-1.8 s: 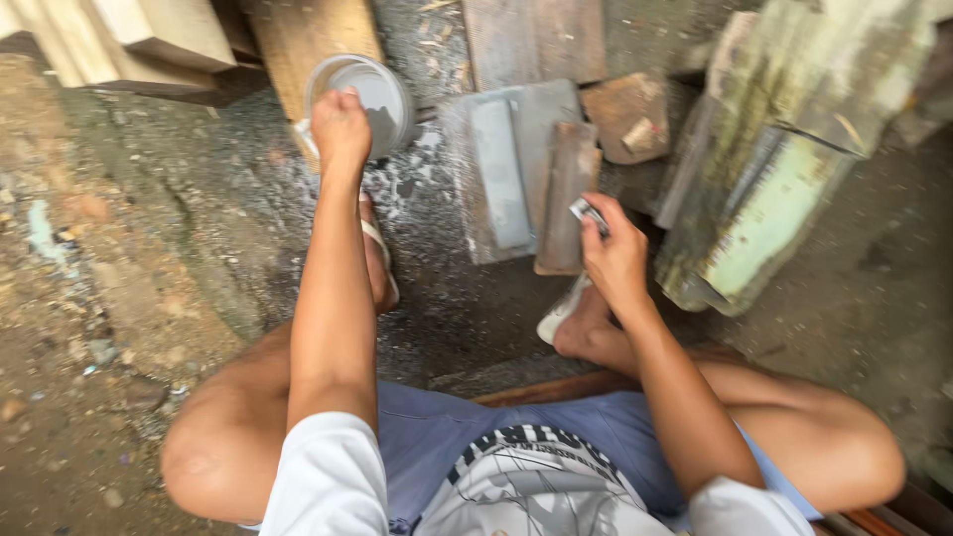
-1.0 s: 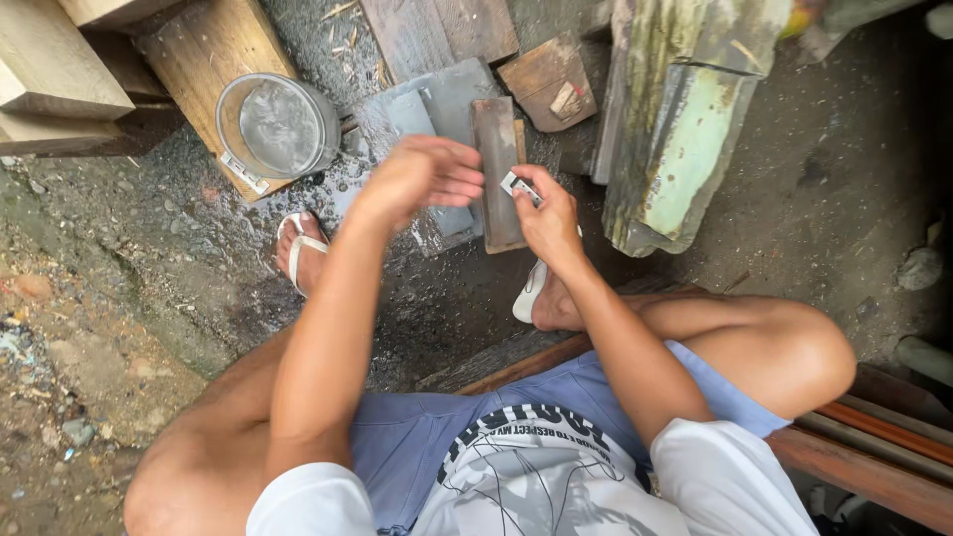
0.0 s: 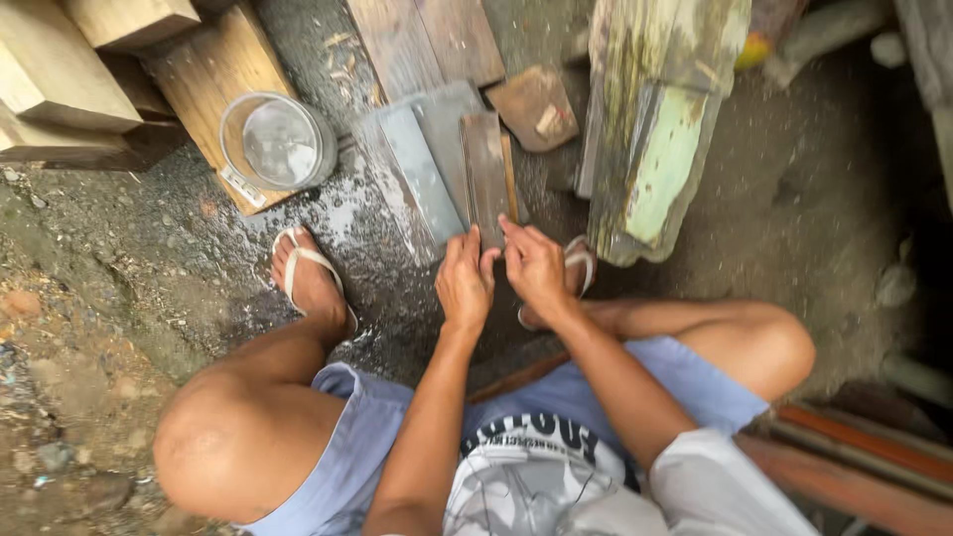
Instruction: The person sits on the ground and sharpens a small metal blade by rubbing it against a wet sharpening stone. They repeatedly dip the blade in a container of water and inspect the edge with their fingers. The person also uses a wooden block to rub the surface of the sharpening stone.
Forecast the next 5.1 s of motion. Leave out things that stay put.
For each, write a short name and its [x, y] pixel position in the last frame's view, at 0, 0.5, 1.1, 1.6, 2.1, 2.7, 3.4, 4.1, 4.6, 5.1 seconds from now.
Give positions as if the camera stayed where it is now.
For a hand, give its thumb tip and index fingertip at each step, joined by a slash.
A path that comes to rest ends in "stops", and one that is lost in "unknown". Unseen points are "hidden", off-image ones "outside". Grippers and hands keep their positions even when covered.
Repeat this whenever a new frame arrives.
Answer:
small slotted metal blade: [505, 234] [491, 158] [505, 225] [496, 179] [499, 131] [498, 166] [506, 237] [505, 193] [493, 146] [501, 125]
right hand: [506, 219]/[495, 192] [500, 186]/[490, 162] [510, 212]/[500, 183] [505, 203]/[496, 174] [504, 187]/[498, 162] [507, 197]/[499, 167] [510, 216]/[499, 190] [508, 193]/[501, 165] [499, 170]/[493, 148] [504, 193]/[502, 171]

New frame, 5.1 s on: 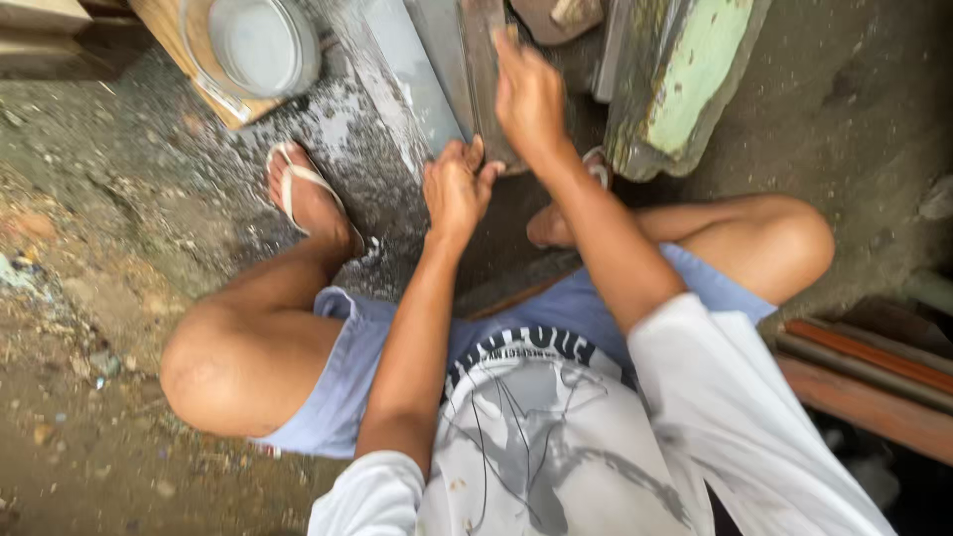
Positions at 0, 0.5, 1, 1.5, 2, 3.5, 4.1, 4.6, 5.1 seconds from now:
small slotted metal blade: [499, 37] [512, 165] [570, 215] [552, 222] [546, 218] [484, 59] [557, 158] [552, 274] [518, 278]
left hand: [495, 187]/[479, 172] [498, 168]/[479, 141] [491, 180]/[469, 175] [493, 182]/[472, 167] [495, 184]/[475, 166] [489, 185]/[471, 165] [474, 176]/[461, 148] [467, 246]/[494, 247] [490, 261]/[489, 272]
right hand: [504, 117]/[501, 93] [514, 142]/[508, 113] [572, 216]/[546, 193] [561, 236]/[555, 197] [551, 222]/[552, 183] [482, 76]/[478, 40] [549, 151]/[521, 126] [570, 264]/[545, 232] [530, 276]/[519, 233]

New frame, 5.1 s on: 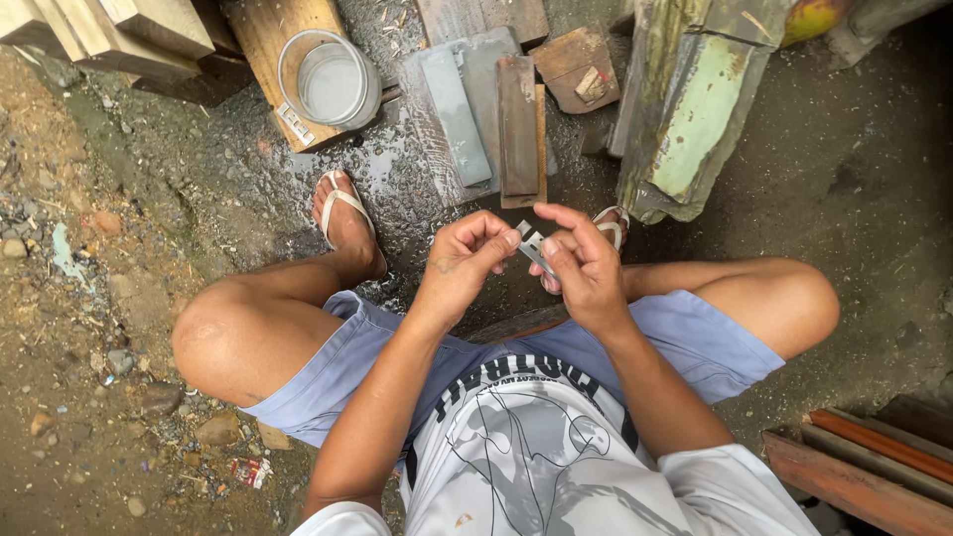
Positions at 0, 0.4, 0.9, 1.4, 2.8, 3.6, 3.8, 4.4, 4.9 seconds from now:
small slotted metal blade: [536, 249] [513, 217] [521, 222] [530, 229] [544, 211] [541, 114] [541, 109] [537, 149] [534, 120]
left hand: [511, 227]/[510, 240] [482, 213]/[489, 223] [476, 211]/[483, 219] [491, 218]/[496, 229] [498, 200]/[489, 210] [513, 190]/[514, 206] stops
right hand: [547, 245]/[540, 208] [525, 262]/[516, 211] [541, 252]/[525, 217] [564, 255]/[538, 225] [538, 211]/[535, 206] [531, 115]/[535, 121] [532, 111]/[536, 113] [523, 130]/[530, 136] [521, 115]/[536, 131]

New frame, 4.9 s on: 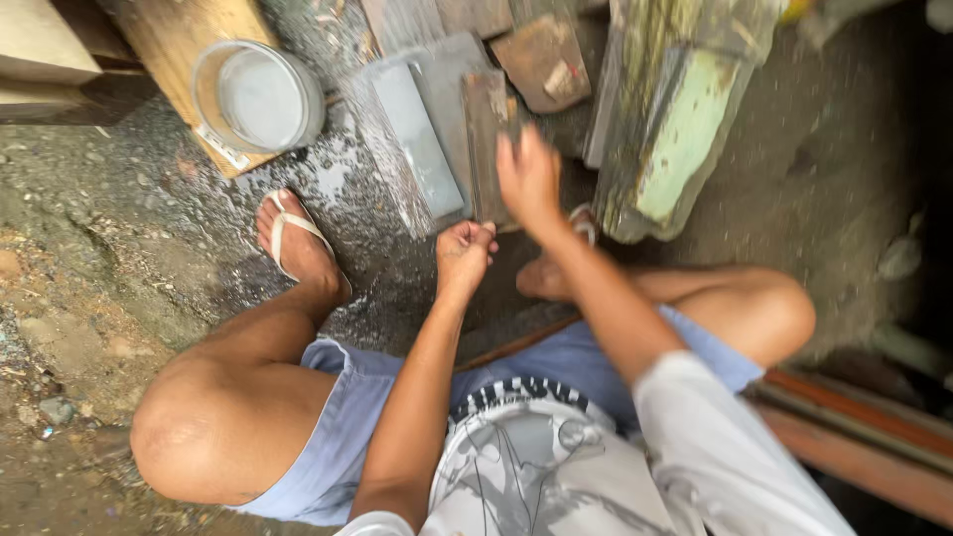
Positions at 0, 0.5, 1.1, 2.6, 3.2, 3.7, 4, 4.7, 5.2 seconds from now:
small slotted metal blade: [515, 131] [516, 50] [517, 130] [641, 253] [715, 240] [728, 233] [668, 207] [628, 179] [559, 231]
brown sharpening stone: [488, 149] [488, 149] [488, 149] [488, 149] [512, 130] [506, 70] outside outside outside
left hand: [491, 204]/[489, 221] [489, 219]/[490, 238] [484, 197]/[483, 214] [495, 181]/[470, 190] [537, 153]/[470, 109] [504, 76]/[430, 27] outside outside [293, 124]/[303, 160]
right hand: [499, 125]/[518, 145] [500, 97]/[513, 108] [498, 115]/[508, 115] [630, 260]/[624, 259] [701, 248]/[694, 244] [713, 246]/[703, 244] [659, 216]/[648, 217] [623, 187]/[613, 198] [568, 241]/[550, 248]

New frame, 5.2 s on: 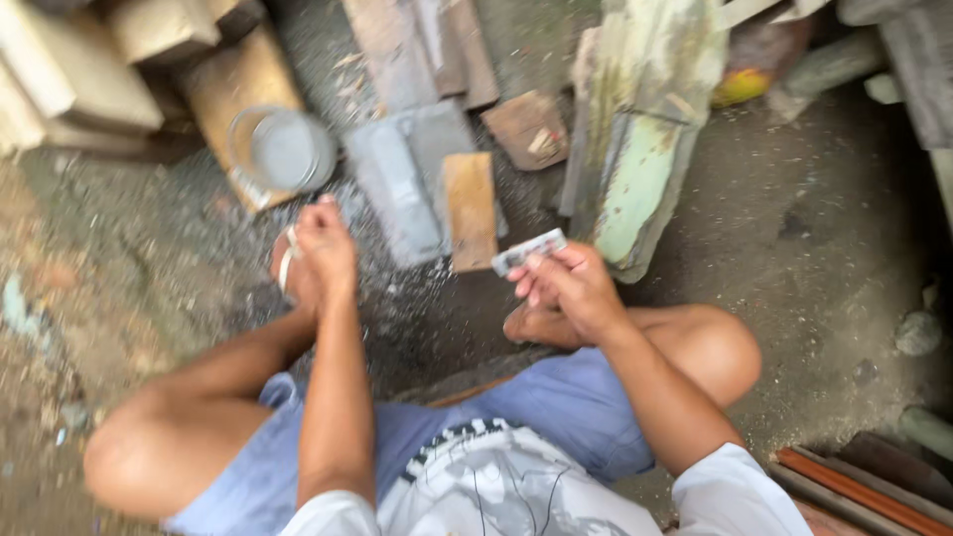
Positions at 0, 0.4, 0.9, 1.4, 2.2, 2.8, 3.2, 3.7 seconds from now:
small slotted metal blade: [529, 252] [542, 325] [526, 359] [526, 342] [510, 316] [522, 325] [512, 325] [505, 332]
blue-gray sharpening stone: [404, 191] [404, 191] [405, 178] [400, 204] [400, 190] [409, 183] [410, 167] [411, 179]
left hand: [331, 177]/[337, 204] [454, 213]/[396, 210] [442, 194]/[384, 182] [413, 181]/[373, 197] [437, 169]/[349, 151] [400, 185]/[405, 187] [405, 166]/[405, 172] [438, 192]/[386, 176]
right hand: [537, 259]/[522, 267] [549, 335]/[534, 340] [535, 362]/[525, 366] [528, 337]/[521, 344] [513, 309]/[510, 314] [523, 324]/[515, 331] [512, 330]/[506, 339] [504, 315]/[503, 319]

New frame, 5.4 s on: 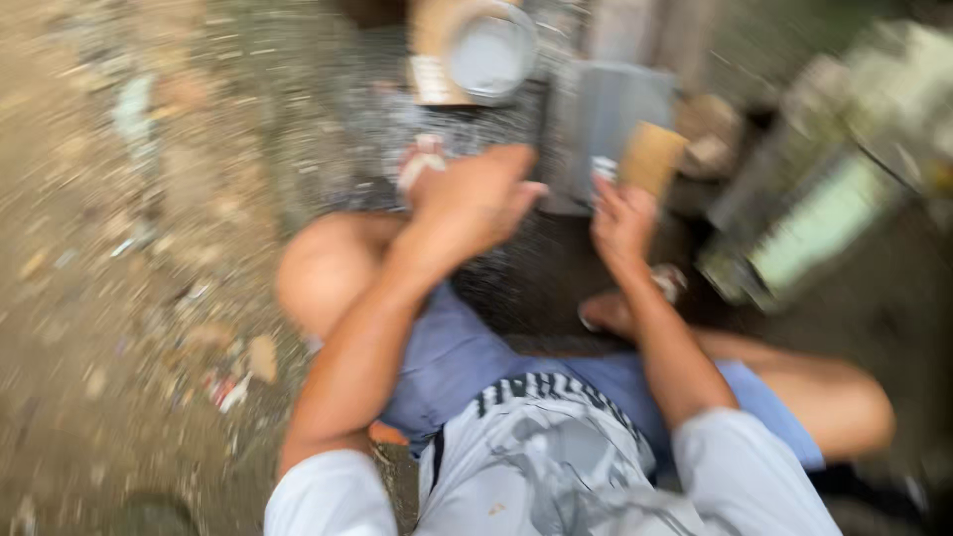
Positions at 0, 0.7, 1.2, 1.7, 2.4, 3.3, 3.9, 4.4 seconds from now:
small slotted metal blade: [605, 177] [599, 166] [607, 179] [610, 186] [622, 148] [618, 152] [612, 139] [616, 127]
left hand: [550, 197]/[529, 180] [588, 196]/[582, 170] [587, 198]/[577, 172] [570, 202]/[556, 180] [571, 197]/[555, 175] [577, 203]/[563, 180] [572, 207]/[558, 185] [569, 208]/[554, 186]
right hand: [603, 205]/[598, 186] [609, 198]/[610, 176] [608, 195]/[608, 174] [599, 198]/[598, 168] [613, 183]/[616, 156] [610, 175]/[613, 148] [608, 167]/[611, 142] [606, 169]/[610, 141]

